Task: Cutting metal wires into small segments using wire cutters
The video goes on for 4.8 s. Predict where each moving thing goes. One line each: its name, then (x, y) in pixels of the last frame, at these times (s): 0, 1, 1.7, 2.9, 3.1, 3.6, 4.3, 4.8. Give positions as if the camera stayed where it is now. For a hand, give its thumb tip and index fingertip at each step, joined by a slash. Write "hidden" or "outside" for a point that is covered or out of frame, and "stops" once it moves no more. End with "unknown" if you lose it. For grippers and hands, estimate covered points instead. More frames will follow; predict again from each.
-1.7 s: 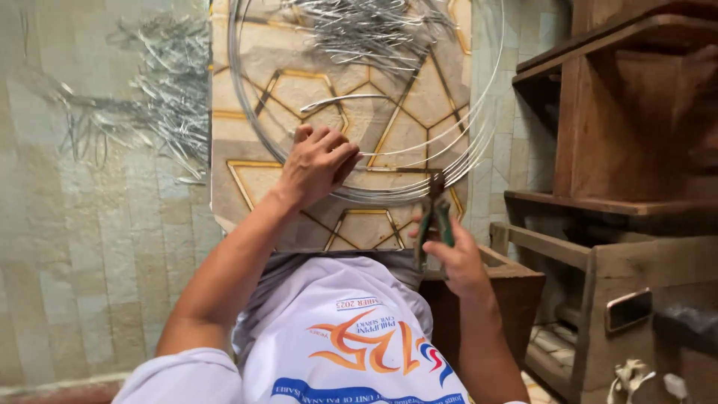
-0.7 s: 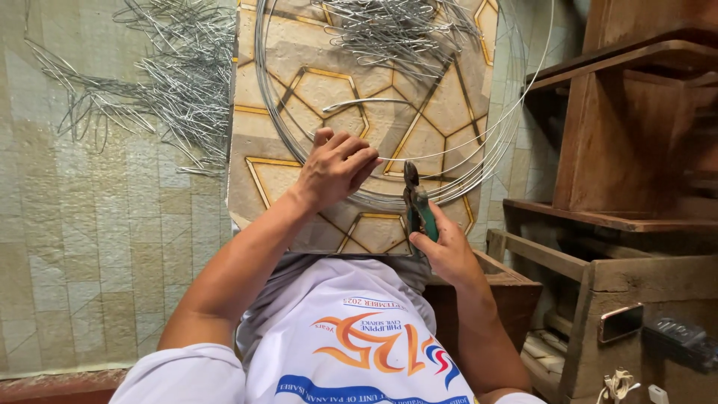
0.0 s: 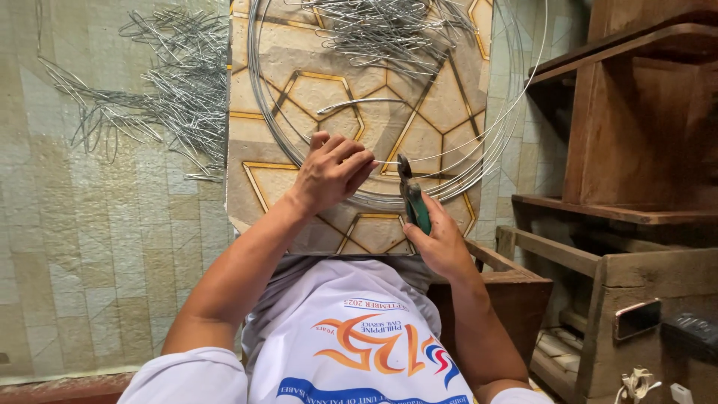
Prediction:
green-handled wire cutters: (413, 200) (424, 200) (433, 207) (432, 203) stops
left hand: (374, 158)/(372, 157) (381, 166)/(382, 165) (391, 184)/(398, 176) (437, 143)/(436, 143) (443, 153)/(441, 155) (440, 153)/(435, 158) stops
right hand: (408, 224)/(413, 184) (401, 224)/(419, 209) (406, 228)/(424, 218) (415, 223)/(433, 233) (414, 223)/(433, 234) (414, 219)/(433, 232) stops

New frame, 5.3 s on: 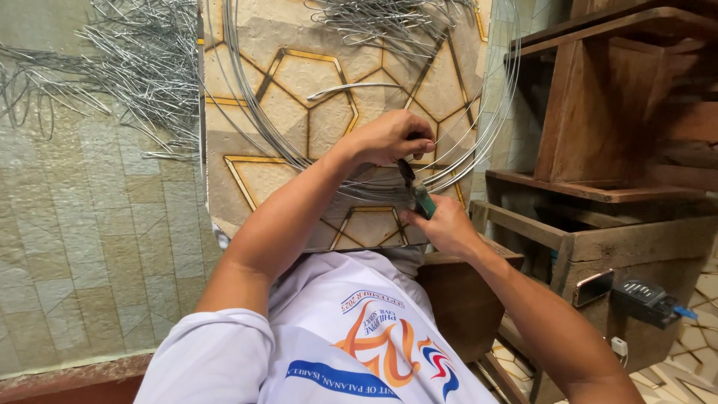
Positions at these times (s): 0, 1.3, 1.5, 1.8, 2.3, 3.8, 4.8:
green-handled wire cutters: (420, 196) (418, 202) (422, 205) (422, 216) (407, 213) stops
coil of silver wire: (370, 67) (370, 71) (372, 64) (375, 62) (376, 68) (397, 57) (398, 47)
left hand: (434, 148)/(427, 153) (432, 145)/(428, 150) (433, 149)/(427, 154) (429, 151)/(422, 155) (426, 157)/(417, 157) (432, 150)/(437, 127) (282, 136)/(285, 143)
right hand: (398, 213)/(422, 222) (404, 214)/(419, 220) (414, 217)/(427, 209) (415, 226)/(431, 207) (435, 147)/(448, 119) (455, 140)/(456, 127) (432, 176)/(435, 170)

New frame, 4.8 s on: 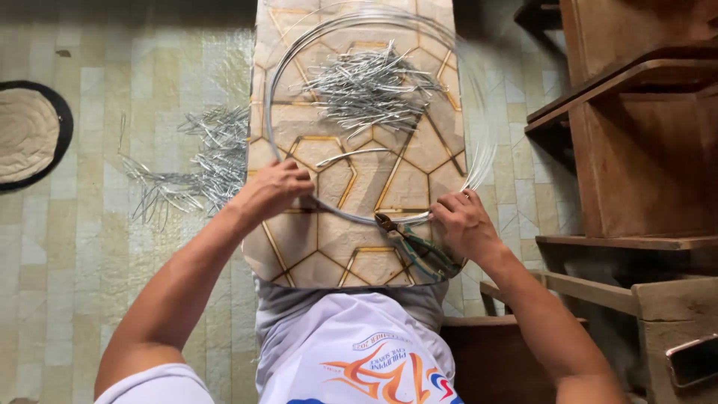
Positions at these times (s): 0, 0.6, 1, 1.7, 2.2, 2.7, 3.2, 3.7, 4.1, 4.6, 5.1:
short curved wire piece: (352, 154) (352, 154) (349, 154) (341, 153) (351, 167) (349, 162) (357, 161) (367, 162) stops
left hand: (300, 190)/(302, 195) (299, 150)/(303, 153) (382, 141)/(386, 140) (322, 136)/(325, 128) (326, 144)/(328, 139) (334, 145)/(335, 141) (338, 148)/(338, 140) (349, 162)/(350, 149) (349, 161)/(351, 151) (350, 160)/(351, 147) (354, 162)/(356, 152)
right hand: (430, 215)/(433, 209) (387, 234)/(386, 223) (387, 221)/(388, 210) (379, 183)/(381, 176) (371, 182)/(371, 169) (367, 171)/(369, 173) (379, 173)/(388, 169) (373, 171)/(389, 157) (375, 172)/(382, 172) stops

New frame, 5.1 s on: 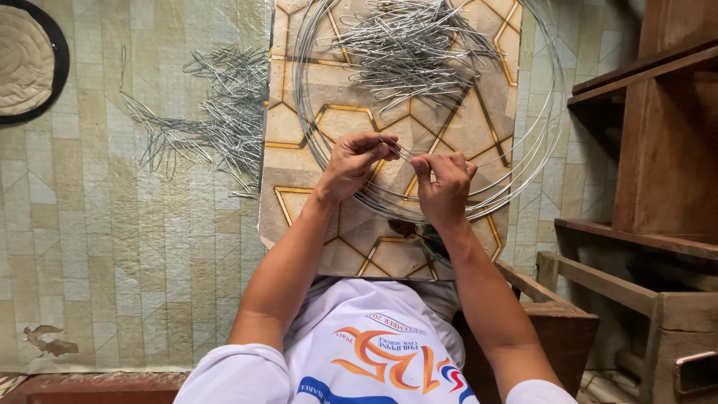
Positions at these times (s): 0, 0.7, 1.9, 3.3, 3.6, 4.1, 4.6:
short curved wire piece: (408, 154) (393, 152) (401, 158) (386, 150) stops
left hand: (390, 149)/(393, 137) (369, 135)/(380, 131) (378, 140)/(386, 150) (409, 164)/(406, 154) (409, 165)/(408, 157) (411, 164)/(407, 157) (416, 169)/(412, 161)
right hand: (412, 161)/(415, 163) (406, 165)/(403, 153) (408, 165)/(409, 167) (412, 165)/(410, 162) (415, 166)/(417, 166) stops

